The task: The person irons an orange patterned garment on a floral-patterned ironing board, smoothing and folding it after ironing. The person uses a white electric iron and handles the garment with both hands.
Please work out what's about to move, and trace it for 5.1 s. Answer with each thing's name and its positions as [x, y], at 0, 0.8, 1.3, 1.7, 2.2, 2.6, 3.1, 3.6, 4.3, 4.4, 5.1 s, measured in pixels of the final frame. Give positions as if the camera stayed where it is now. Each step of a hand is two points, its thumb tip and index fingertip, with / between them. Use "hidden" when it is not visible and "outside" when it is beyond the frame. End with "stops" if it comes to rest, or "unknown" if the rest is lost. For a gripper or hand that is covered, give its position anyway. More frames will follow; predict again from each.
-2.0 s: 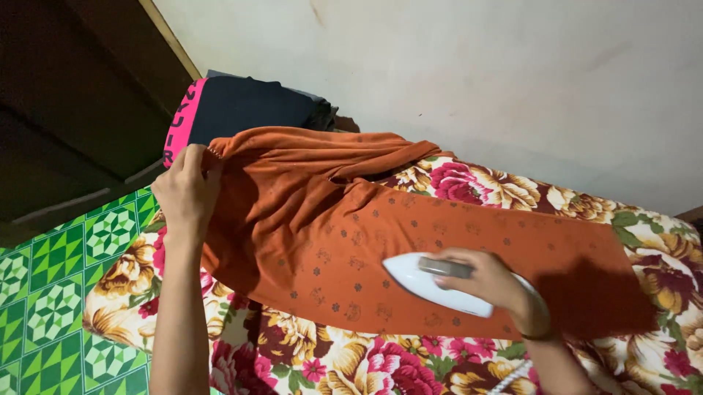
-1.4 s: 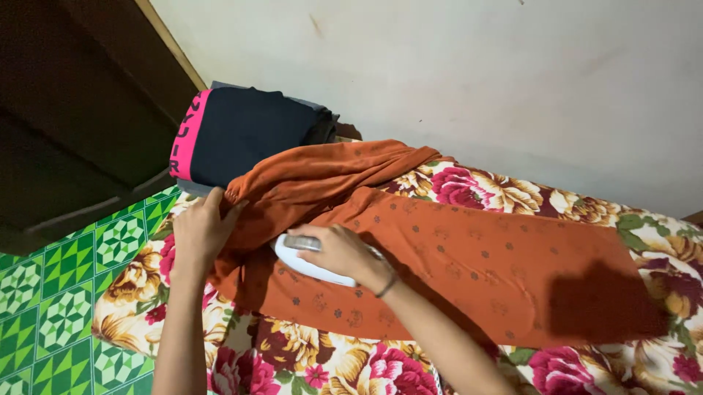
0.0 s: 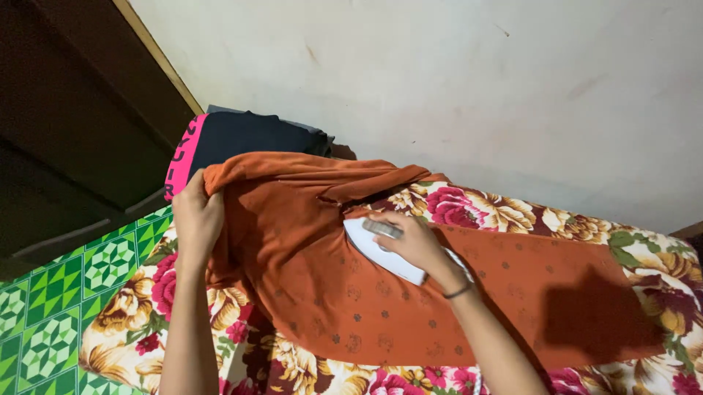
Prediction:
white electric iron: [384, 246] [312, 278] [345, 307] [376, 336] [296, 332] [527, 308] [664, 291] [685, 237] outside stops
orange patterned trousers: [384, 280] [397, 261] [407, 266] [384, 275] [383, 281] [416, 284] [405, 270] [389, 276] [375, 281] [379, 285] [377, 287]
left hand: [215, 186]/[223, 179] [196, 240]/[192, 218] [214, 326]/[213, 311] [166, 286]/[160, 282] [184, 284]/[162, 283] [403, 303]/[412, 287] [517, 345]/[535, 324] [504, 278]/[528, 294] [536, 308]/[543, 324] [560, 335]/[575, 311] [357, 262]/[362, 255]
right hand: [377, 247]/[370, 223] [296, 283]/[289, 262] [337, 315]/[330, 295] [370, 342]/[356, 322] [265, 331]/[255, 302] [503, 292]/[500, 266] [650, 279]/[649, 251] [682, 251]/[698, 244] [523, 338]/[571, 298] [552, 317]/[574, 298] [560, 270]/[562, 265]

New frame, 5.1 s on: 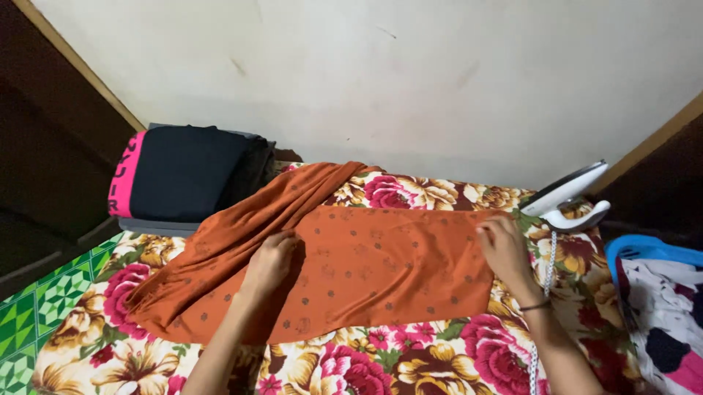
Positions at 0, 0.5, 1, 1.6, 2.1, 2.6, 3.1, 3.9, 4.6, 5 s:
orange patterned trousers: [319, 269] [317, 274] [350, 306] [331, 262] [327, 240] [315, 240] [340, 275] stops
left hand: [297, 248]/[301, 241] [314, 229]/[326, 210] [344, 257]/[357, 242] [283, 222]/[270, 215] [246, 296]/[228, 293] [184, 264]/[157, 280] [241, 231]/[208, 244] [228, 232]/[199, 247] [230, 235]/[207, 255] [229, 240]/[203, 255]
right hand: [477, 230]/[479, 225] [477, 263]/[476, 269] [540, 309]/[529, 291] [448, 268]/[443, 252] [356, 184]/[342, 163] [488, 166]/[490, 169] [462, 238]/[482, 248] [472, 232]/[485, 229] [474, 217]/[465, 220] [469, 221]/[467, 222]

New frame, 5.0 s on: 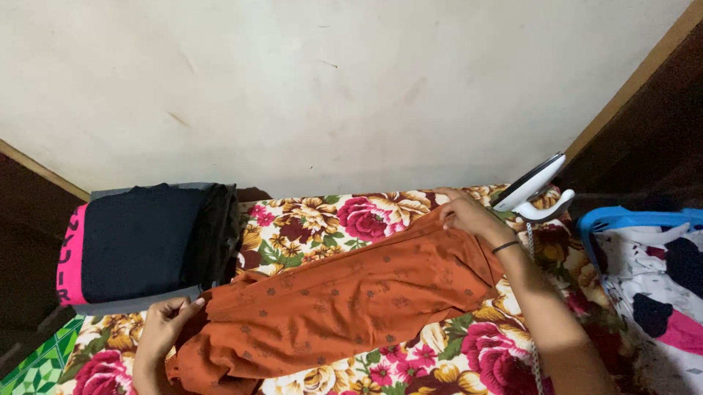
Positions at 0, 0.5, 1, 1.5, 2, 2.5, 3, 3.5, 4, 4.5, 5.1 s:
white electric iron: [534, 190] [534, 190] [534, 190] [534, 190] [534, 190] [534, 190] [534, 190] [539, 187] [637, 251] [532, 291] [524, 281]
orange patterned trousers: [330, 307] [303, 268] [290, 225] [310, 233] [338, 309] [345, 324] [342, 318] [347, 319] [341, 310] [339, 318] [325, 316]
left hand: [202, 300]/[177, 324] [192, 308]/[167, 319] [122, 255]/[114, 261] [81, 231]/[86, 216] outside/[267, 391] outside outside [457, 365]/[474, 347] [514, 335]/[513, 320] [459, 295]/[461, 288] [391, 269]/[386, 250]
right hand: [446, 225]/[444, 227] [502, 142]/[494, 146] [550, 130]/[547, 128] [546, 146]/[544, 143] [528, 268]/[522, 268] [556, 296]/[538, 284] [580, 307]/[571, 307] [538, 208]/[543, 199] [629, 228]/[633, 228] [516, 274]/[507, 250] [507, 264]/[502, 241]

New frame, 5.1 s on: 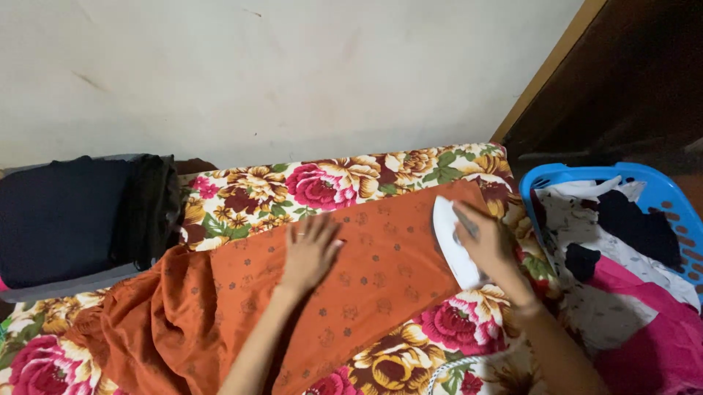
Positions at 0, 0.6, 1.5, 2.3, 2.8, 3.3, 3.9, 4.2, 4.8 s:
white electric iron: [459, 241] [420, 212] [318, 246] [456, 228] [326, 269] [472, 248] [395, 298] [300, 358] [465, 288]
orange patterned trousers: [280, 294] [299, 297] [299, 299] [301, 306] [299, 312] [293, 303] [294, 305] [289, 302] [302, 318]
left hand: [345, 242]/[341, 223] [282, 243]/[270, 243] [257, 245]/[258, 255] [255, 246]/[257, 253] [246, 255]/[239, 251] [316, 384]/[327, 358] outside/[319, 393] outside [213, 357]/[217, 356]
right hand: [454, 228]/[450, 206] [412, 185]/[406, 177] [295, 241]/[289, 228] [446, 224]/[440, 210] [306, 277]/[301, 264] [465, 243]/[455, 237] [388, 307]/[373, 297] [276, 378]/[266, 364] [466, 283]/[453, 271]

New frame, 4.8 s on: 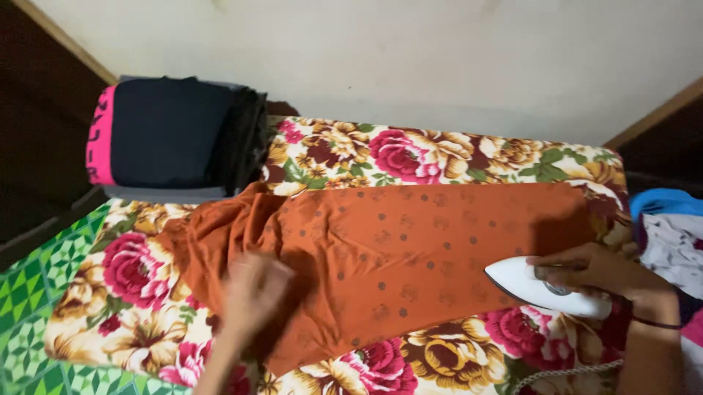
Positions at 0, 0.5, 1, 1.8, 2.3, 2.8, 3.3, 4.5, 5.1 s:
white electric iron: [547, 284] [471, 266] [458, 260] [483, 244] [435, 224] [250, 222] [461, 208] [289, 228] [435, 244]
orange patterned trousers: [368, 263] [371, 256] [352, 249] [359, 258] [350, 260] [348, 259] [359, 252] [361, 260] [359, 250]
left hand: [281, 272]/[284, 273] [229, 219]/[206, 207] [157, 226]/[155, 235] [153, 255]/[178, 267] [144, 233]/[161, 235] [163, 251]/[153, 275] [159, 238]/[149, 253] [155, 244]/[141, 251] [156, 245]/[161, 247]
right hand: [546, 279]/[531, 263] [470, 269]/[451, 256] [454, 263]/[439, 254] [481, 242]/[471, 229] [426, 217]/[421, 209] [218, 223]/[218, 211] [456, 194]/[445, 184] [261, 224]/[257, 216] [440, 247]/[421, 231]

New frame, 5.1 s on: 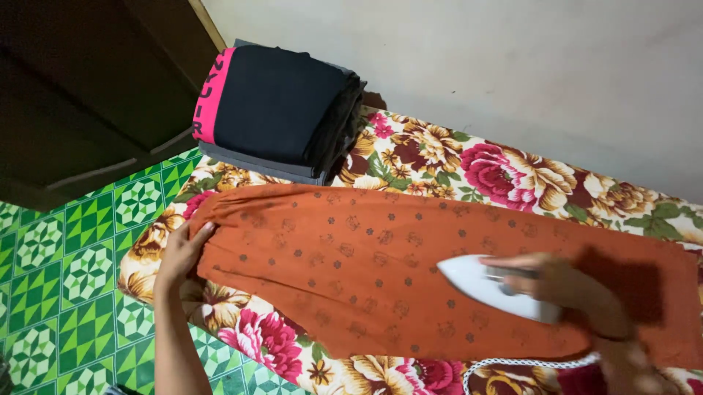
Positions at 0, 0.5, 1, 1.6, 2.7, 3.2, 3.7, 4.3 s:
white electric iron: [500, 284] [267, 265] [452, 325] [361, 292] outside outside outside outside
orange patterned trousers: [415, 272] [412, 272] [409, 273] [421, 277] [427, 272] [455, 290] [437, 296] [459, 298]
left hand: [212, 225]/[215, 227] [212, 228]/[213, 223] [204, 231]/[208, 226] [277, 223]/[284, 218] [445, 224]/[445, 217] [452, 288]/[434, 286] [431, 377]/[434, 379] outside
right hand: [506, 289]/[484, 266] [236, 262]/[226, 246] [449, 338]/[420, 316] [344, 287]/[325, 277] outside outside outside outside

